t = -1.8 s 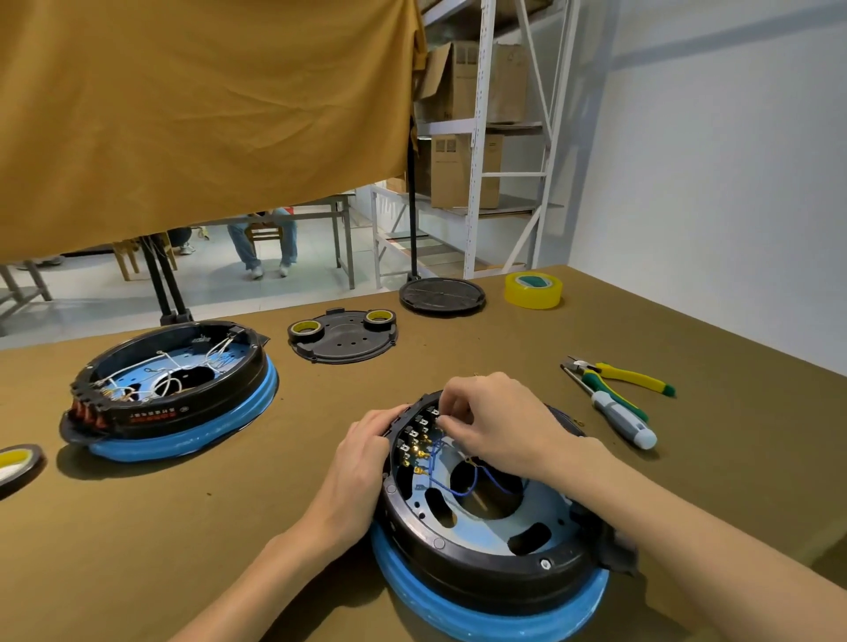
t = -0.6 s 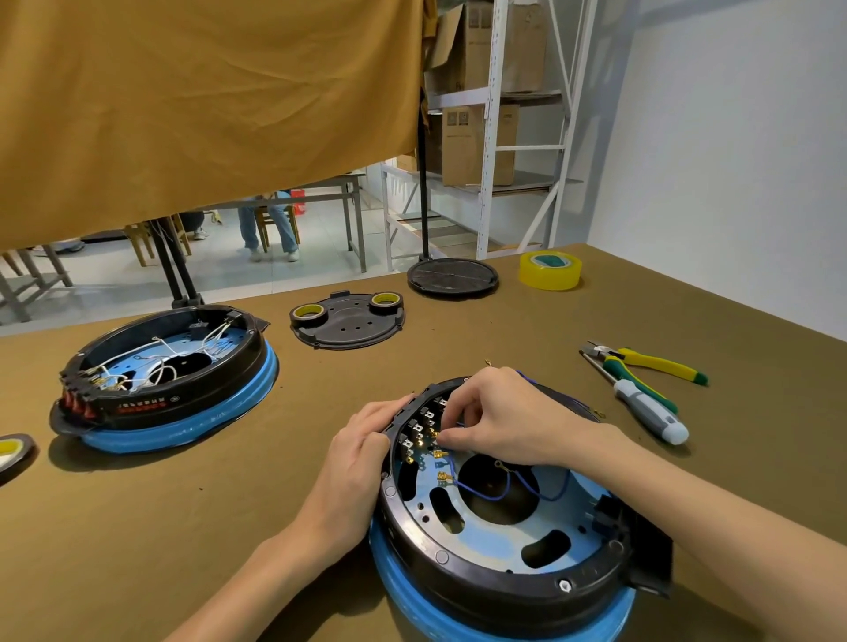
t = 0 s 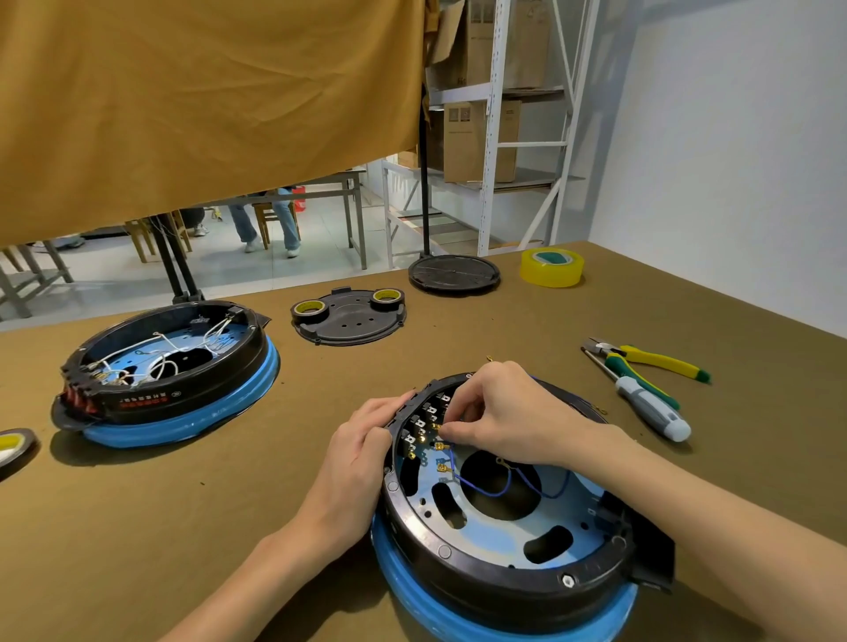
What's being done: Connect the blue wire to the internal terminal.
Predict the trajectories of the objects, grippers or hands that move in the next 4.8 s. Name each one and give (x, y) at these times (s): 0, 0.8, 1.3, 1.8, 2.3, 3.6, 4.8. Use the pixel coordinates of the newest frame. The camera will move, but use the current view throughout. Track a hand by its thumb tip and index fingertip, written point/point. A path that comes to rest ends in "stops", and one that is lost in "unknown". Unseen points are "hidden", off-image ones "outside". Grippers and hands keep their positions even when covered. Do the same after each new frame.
right hand: (439, 425)/(447, 433) (439, 425)/(445, 435) (439, 425)/(445, 432) (442, 425)/(448, 436) (440, 422)/(444, 436) (465, 393)/(472, 409) (451, 421)/(455, 432)

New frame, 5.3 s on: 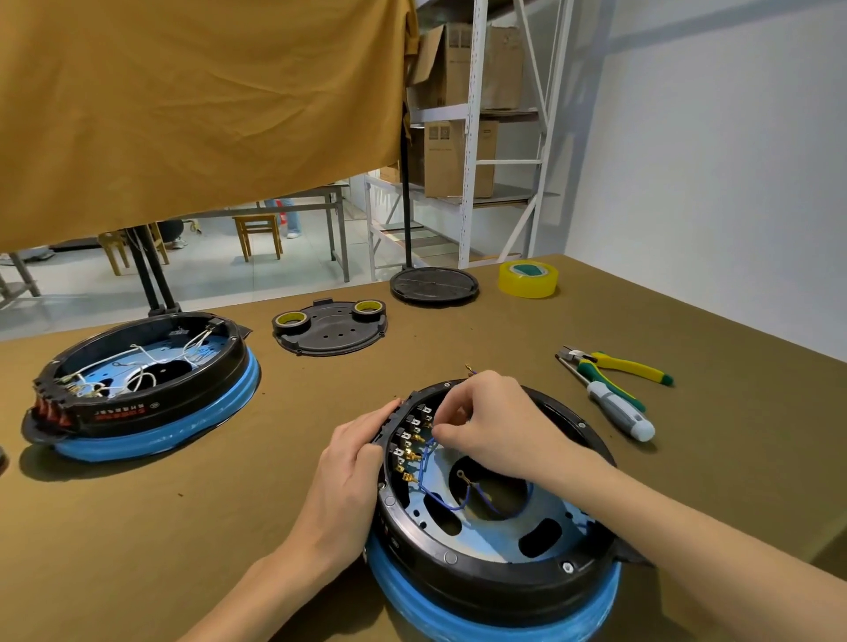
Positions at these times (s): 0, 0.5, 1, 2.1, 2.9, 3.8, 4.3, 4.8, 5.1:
long blue wire with ring terminal: (462, 503) (458, 506) (463, 497) (463, 497) (453, 506) (446, 505) (447, 505) (439, 497) hidden
right hand: (435, 424)/(436, 434) (416, 428)/(422, 443) (520, 327)/(513, 330) (510, 346)/(503, 351) (412, 447)/(418, 454) (412, 437)/(416, 447) (411, 442)/(418, 460) (410, 446)/(414, 438) (399, 465)/(404, 462)

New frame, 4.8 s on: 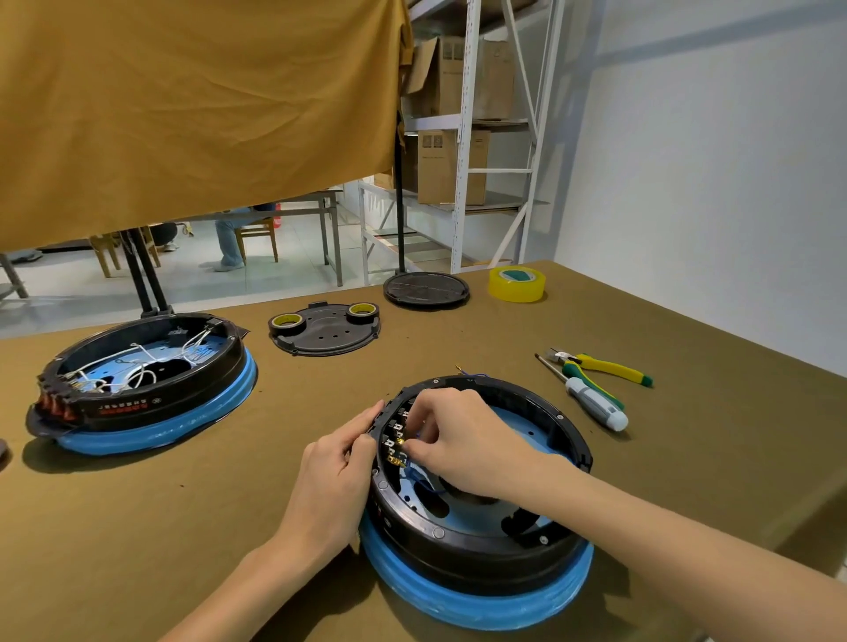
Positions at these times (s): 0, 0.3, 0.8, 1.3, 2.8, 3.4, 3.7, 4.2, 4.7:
long blue wire with ring terminal: (429, 486) hidden hidden hidden (443, 486) (445, 489) (450, 488) stops
left hand: (369, 426)/(383, 392) (370, 427)/(384, 392) (365, 426)/(378, 392) (370, 421)/(379, 392) (376, 426)/(386, 396) (377, 426)/(404, 399) (380, 426)/(405, 403) (376, 424)/(403, 400) (375, 421)/(411, 394)
right hand: (402, 438)/(405, 431) (391, 456)/(396, 453) (396, 450)/(399, 461) (394, 457)/(398, 462) (414, 437)/(423, 443) (415, 445)/(412, 448) (434, 428)/(433, 425) (420, 431)/(431, 423) (424, 419)/(432, 421)

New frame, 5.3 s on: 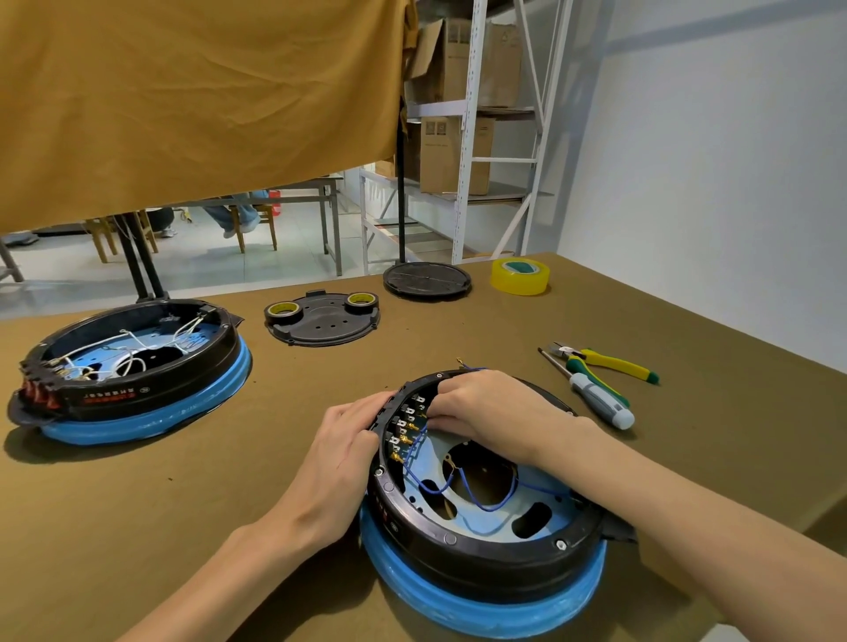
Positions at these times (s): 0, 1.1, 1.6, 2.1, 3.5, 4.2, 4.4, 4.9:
long blue wire with ring terminal: (451, 482) (449, 484) (447, 487) (447, 487) (481, 513) (484, 478) (500, 491) (554, 462)
left hand: (372, 416)/(410, 389) (372, 416)/(417, 388) (373, 411)/(417, 380) (377, 413)/(417, 383) (371, 416)/(395, 429) (472, 437)/(474, 396) (486, 433)/(485, 429) (563, 466)/(571, 461)
right hand: (421, 412)/(424, 415) (419, 435)/(413, 431) (409, 438)/(404, 443) (402, 462)/(412, 452) (425, 469)/(432, 465) (484, 461)/(461, 420) (519, 389)/(512, 390) (528, 366)/(542, 397)

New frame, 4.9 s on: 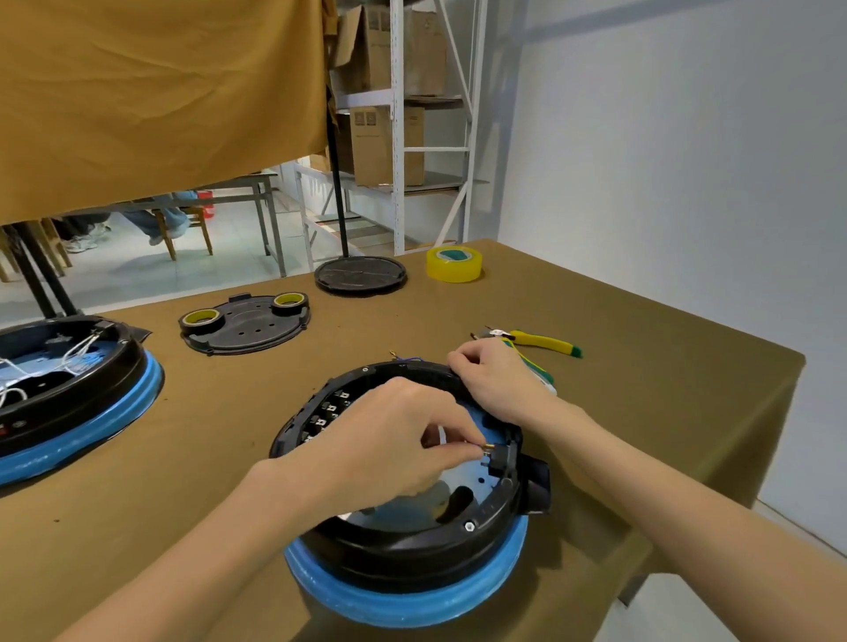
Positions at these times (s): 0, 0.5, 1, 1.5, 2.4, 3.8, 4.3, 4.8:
round black and blue appliance housing: (404, 487) (397, 483) (395, 484) (395, 484) (397, 486) (386, 475) (387, 476) (346, 484)
long blue wire with ring terminal: (474, 446) (465, 453) (467, 451) (473, 451) (476, 453) (334, 491) stops
left hand: (478, 450)/(486, 443) (464, 454)/(473, 462) (468, 445)/(470, 462) (472, 448)/(473, 462) (475, 452)/(478, 461) (352, 381)/(365, 359) (344, 387)/(363, 359) (304, 392)/(338, 364)
right hand: (452, 353)/(465, 383) (439, 348)/(464, 372) (438, 346)/(464, 375) (439, 346)/(464, 374) (440, 347)/(462, 379) (413, 358)/(413, 362) (447, 334)/(445, 332) (437, 362)/(443, 366)

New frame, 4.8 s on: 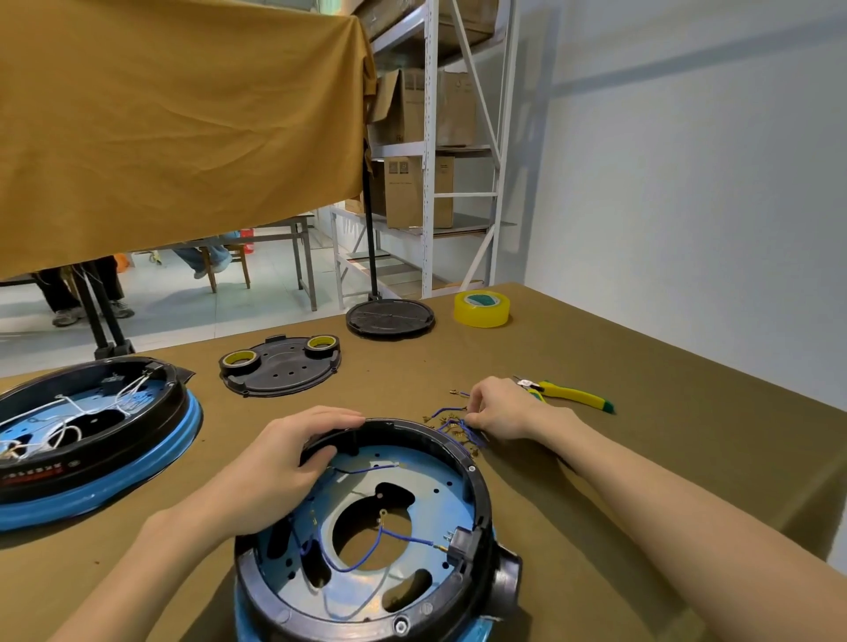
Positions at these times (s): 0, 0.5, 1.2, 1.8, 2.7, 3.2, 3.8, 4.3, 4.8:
round black and blue appliance housing: (371, 543) (371, 542) (372, 542) (371, 542) (373, 542) (373, 541) (388, 535) (390, 541) (394, 545)
branched blue wire with brass connectors: (463, 424) (452, 395) (440, 397) stops
short blue wire with brass connector: hidden hidden hidden hidden (452, 422) (452, 397) (434, 387) (386, 410) (357, 436)
left hand: (333, 443)/(367, 416) (330, 442)/(365, 416) (331, 441)/(364, 413) (331, 440)/(364, 414) (330, 441)/(365, 415) (332, 439)/(364, 412) (332, 435)/(364, 408) (295, 423)/(320, 421) (275, 457)/(310, 441)
right hand: (463, 413)/(469, 416) (463, 370)/(464, 374) (444, 421)/(447, 420) (451, 416)/(446, 421) (462, 401)/(462, 404) (454, 388)/(448, 393) (447, 331)/(405, 369) (378, 418)/(381, 398) (353, 442)/(349, 437)

